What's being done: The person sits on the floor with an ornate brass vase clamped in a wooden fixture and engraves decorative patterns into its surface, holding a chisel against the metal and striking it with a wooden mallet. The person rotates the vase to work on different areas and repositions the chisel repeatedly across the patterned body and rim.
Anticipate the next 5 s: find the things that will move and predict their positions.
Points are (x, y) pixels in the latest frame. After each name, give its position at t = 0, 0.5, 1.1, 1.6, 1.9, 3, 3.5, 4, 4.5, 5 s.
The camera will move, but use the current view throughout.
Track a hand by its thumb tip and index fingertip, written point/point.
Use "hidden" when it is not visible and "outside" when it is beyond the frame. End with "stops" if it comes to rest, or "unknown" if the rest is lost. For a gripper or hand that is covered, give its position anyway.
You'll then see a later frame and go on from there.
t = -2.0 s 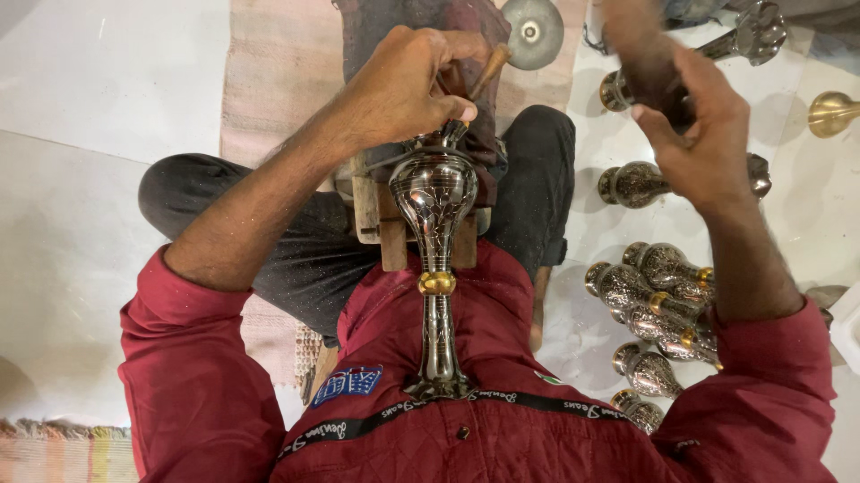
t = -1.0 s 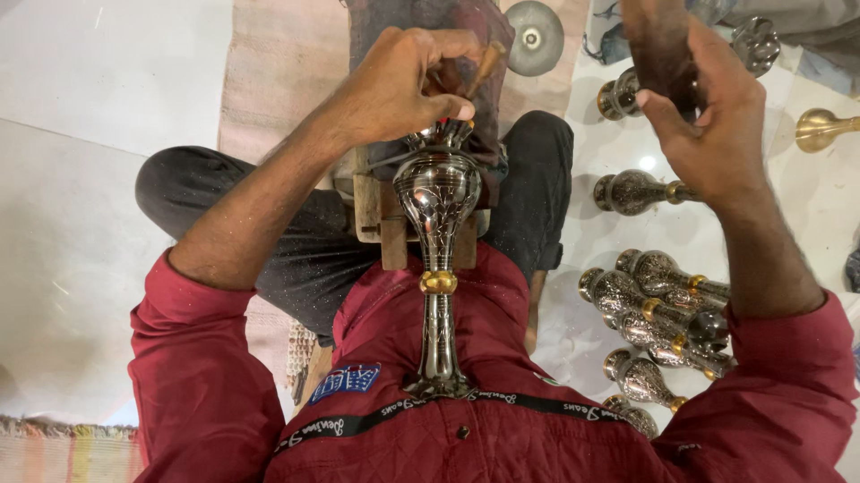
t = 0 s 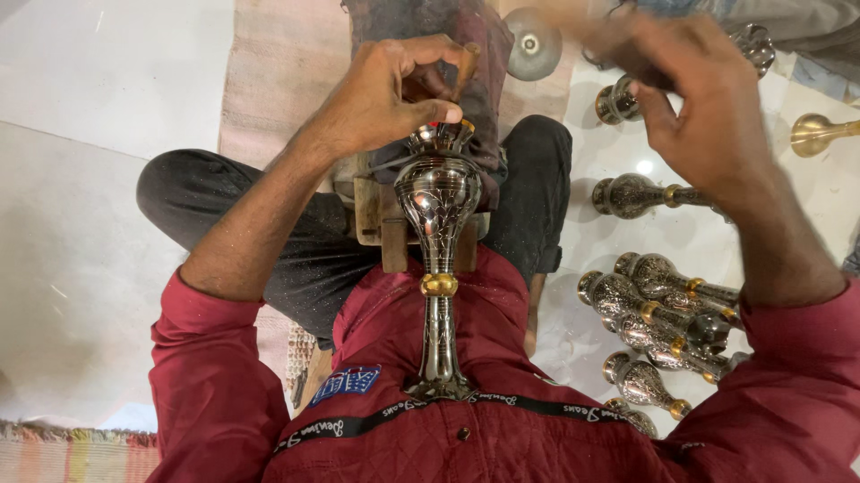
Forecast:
wooden-handled chisel: (460, 83) (451, 85) (444, 85) (437, 81) (433, 82) (422, 86) (415, 93) (405, 92) (400, 94) (398, 100)
flat wooden mallet: (618, 38) (562, 46) (610, 17) (626, 17) (550, 12) (589, 12) (491, 27) (473, 22) (455, 6) (462, 10)
left hand: (458, 113)/(469, 66) (450, 111)/(460, 70) (443, 112)/(450, 65) (442, 112)/(448, 67) (442, 109)/(448, 62) (433, 111)/(437, 63) (428, 114)/(422, 93) (425, 110)/(419, 80) (420, 113)/(412, 76) (420, 114)/(410, 92)
right hand: (644, 84)/(637, 26) (651, 79)/(627, 15) (656, 56)/(633, 2) (646, 47)/(622, 1) (635, 46)/outside (621, 42)/(602, 0) (626, 45)/(581, 1) (619, 41)/(567, 8) (595, 29)/(544, 1) (576, 38)/(544, 16)

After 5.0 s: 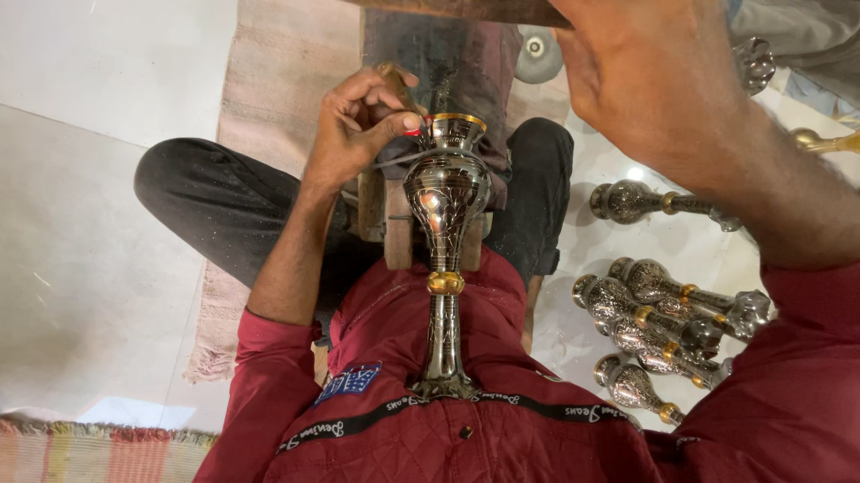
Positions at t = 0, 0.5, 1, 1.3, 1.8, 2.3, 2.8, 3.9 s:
wooden-handled chisel: (404, 97) (351, 96) (388, 296) (372, 185) (523, 124) (521, 143) (524, 132) (504, 114)
flat wooden mallet: (477, 8) (554, 24) (483, 226) (502, 221) (546, 201) (573, 205) (581, 193) (609, 153)
left hand: (425, 111)/(417, 88) (386, 91)/(369, 68) (406, 279)/(375, 273) (418, 193)/(394, 161) (501, 135)/(537, 111) (496, 149)/(537, 133) (498, 143)/(537, 122) (484, 130)/(527, 95)
right hand: (589, 42)/(559, 19) (592, 75)/(584, 17) (457, 271)/(457, 265) (481, 240)/(478, 234) (520, 237)/(543, 196) (530, 236)/(571, 203) (548, 227)/(595, 195) (575, 203)/(618, 162)

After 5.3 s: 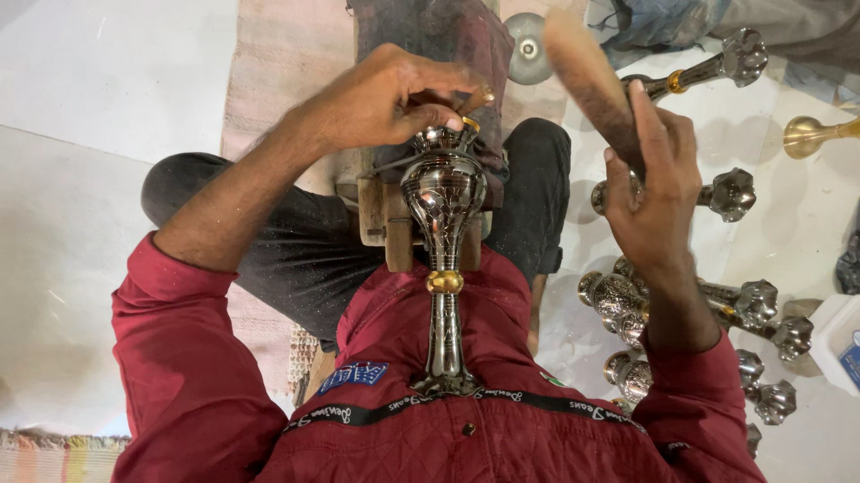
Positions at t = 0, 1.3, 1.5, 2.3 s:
wooden-handled chisel: (470, 105) (500, 102) (503, 106) (508, 105)
flat wooden mallet: (599, 97) (594, 125) (592, 127) (632, 109)
left hand: (459, 126)/(485, 84) (486, 127)/(504, 88) (490, 128)/(510, 92) (484, 121)/(518, 85)
right hand: (618, 148)/(638, 94) (598, 181)/(623, 127) (604, 178)/(622, 125) (607, 168)/(636, 116)

